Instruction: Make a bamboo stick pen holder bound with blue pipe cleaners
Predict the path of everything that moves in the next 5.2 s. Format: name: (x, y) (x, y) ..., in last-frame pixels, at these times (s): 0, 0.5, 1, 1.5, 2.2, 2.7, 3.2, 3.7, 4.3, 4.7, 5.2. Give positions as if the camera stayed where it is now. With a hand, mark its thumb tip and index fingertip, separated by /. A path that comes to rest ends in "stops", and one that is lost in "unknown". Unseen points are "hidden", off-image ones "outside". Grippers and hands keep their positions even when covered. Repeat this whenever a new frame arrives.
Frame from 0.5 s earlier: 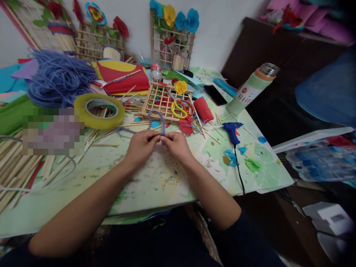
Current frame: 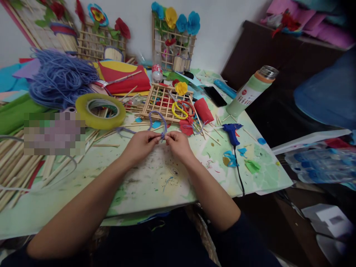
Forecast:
right hand: (165, 137)/(166, 143) (164, 136)/(165, 143) (163, 134)/(162, 139) (164, 133)/(163, 137) (161, 135)/(159, 137) (162, 134)/(161, 137) (163, 133)/(162, 137) (163, 133)/(164, 140) (163, 134)/(161, 137) (163, 134)/(163, 135) (162, 135)/(160, 134)

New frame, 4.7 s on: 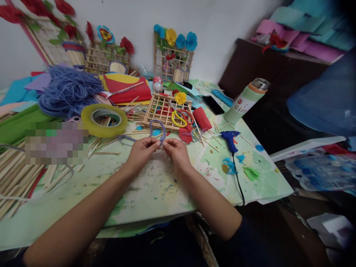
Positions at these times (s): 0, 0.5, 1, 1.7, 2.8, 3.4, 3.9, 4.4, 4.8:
blue fuzzy pipe cleaner strand: (165, 133) (163, 132) (165, 133) (159, 138) (159, 139) (160, 140) (158, 147) (159, 148) (158, 141)

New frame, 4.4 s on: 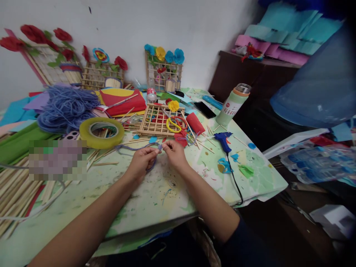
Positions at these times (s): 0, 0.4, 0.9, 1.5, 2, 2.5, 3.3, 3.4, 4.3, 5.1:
blue fuzzy pipe cleaner strand: (156, 154) (154, 147) (156, 157) (156, 151) (157, 151) (157, 149) (155, 155) (155, 155) (154, 154) (155, 151)
blue hot glue gun: (223, 139) (223, 139) (223, 139) (223, 139) (226, 126) (185, 130) (173, 149) (173, 149) (172, 148) (176, 146)
left hand: (161, 151)/(160, 153) (162, 151)/(159, 154) (159, 148)/(156, 151) (149, 142)/(144, 146) (151, 144)/(146, 149) (152, 143)/(151, 147) (151, 145)/(151, 146) unknown
right hand: (162, 145)/(162, 148) (159, 147)/(159, 150) (176, 141)/(176, 140) (222, 149)/(228, 150) (232, 134)/(234, 133) (182, 140)/(181, 141) (169, 162)/(173, 163) (169, 161)/(173, 162) (168, 161)/(174, 162) (171, 158)/(176, 160)

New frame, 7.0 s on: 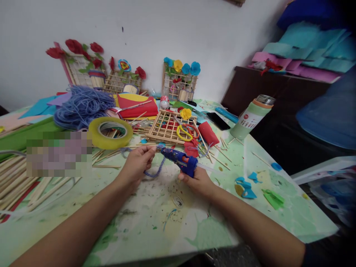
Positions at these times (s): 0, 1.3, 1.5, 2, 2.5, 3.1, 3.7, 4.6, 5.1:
blue fuzzy pipe cleaner strand: (160, 168) (164, 160) (163, 160) (160, 165) (157, 153) (160, 155) (159, 153) (158, 164) (161, 166)
blue hot glue gun: (182, 159) (204, 140) (212, 141) (214, 145) stops
left hand: (160, 147)/(156, 152) (160, 151)/(160, 153) (165, 155)/(164, 157) (170, 156)/(167, 160) (171, 165)/(171, 165) (172, 162)/(165, 165) (174, 169)/(174, 170) (144, 148)/(145, 147) (168, 154)/(172, 161)
right hand: (176, 174)/(184, 177) (201, 149)/(209, 151) (210, 147)/(221, 145) (167, 157)/(168, 154) (179, 161)/(186, 167) (173, 163)/(170, 155) (176, 157)/(184, 167) (181, 154)/(184, 163) (177, 158)/(179, 167)

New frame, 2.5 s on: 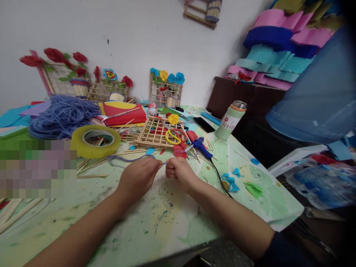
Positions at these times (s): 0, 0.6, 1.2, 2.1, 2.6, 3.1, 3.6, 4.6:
blue fuzzy pipe cleaner strand: (146, 156) (149, 158) (149, 156) (147, 167) (151, 169) (147, 170) (147, 170) (156, 178)
left hand: (160, 166)/(161, 168) (161, 164)/(155, 168) (163, 171)/(164, 172) (133, 153)/(134, 152) (157, 157)/(162, 163) (149, 153)/(144, 144) (145, 149)/(145, 147) (165, 168)/(164, 179)
right hand: (168, 162)/(175, 167) (162, 165)/(159, 157) (166, 159)/(174, 168) (170, 156)/(173, 165) (166, 160)/(168, 168) (169, 157)/(170, 164) (169, 157)/(170, 165) (167, 162)/(169, 168)

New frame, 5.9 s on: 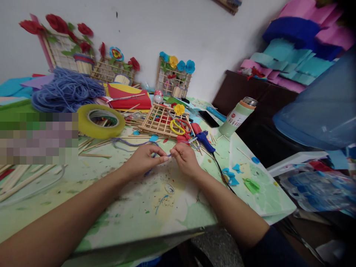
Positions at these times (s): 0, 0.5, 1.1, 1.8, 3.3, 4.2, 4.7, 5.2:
blue fuzzy pipe cleaner strand: (154, 156) (157, 158) (152, 165) (133, 144) (160, 160) (164, 161) (165, 163) (165, 166)
left hand: (169, 158)/(166, 160) (169, 160)/(168, 162) (167, 154)/(165, 155) (168, 159)/(169, 164) (152, 137)/(151, 139) (166, 145)/(165, 145) (167, 150)/(167, 148) (168, 152)/(166, 148)
right hand: (170, 149)/(174, 158) (169, 148)/(180, 161) (169, 150)/(167, 153) (169, 152)/(179, 160) (171, 150)/(170, 155) (164, 155)/(169, 159) (163, 157)/(169, 162) (161, 160)/(167, 163)

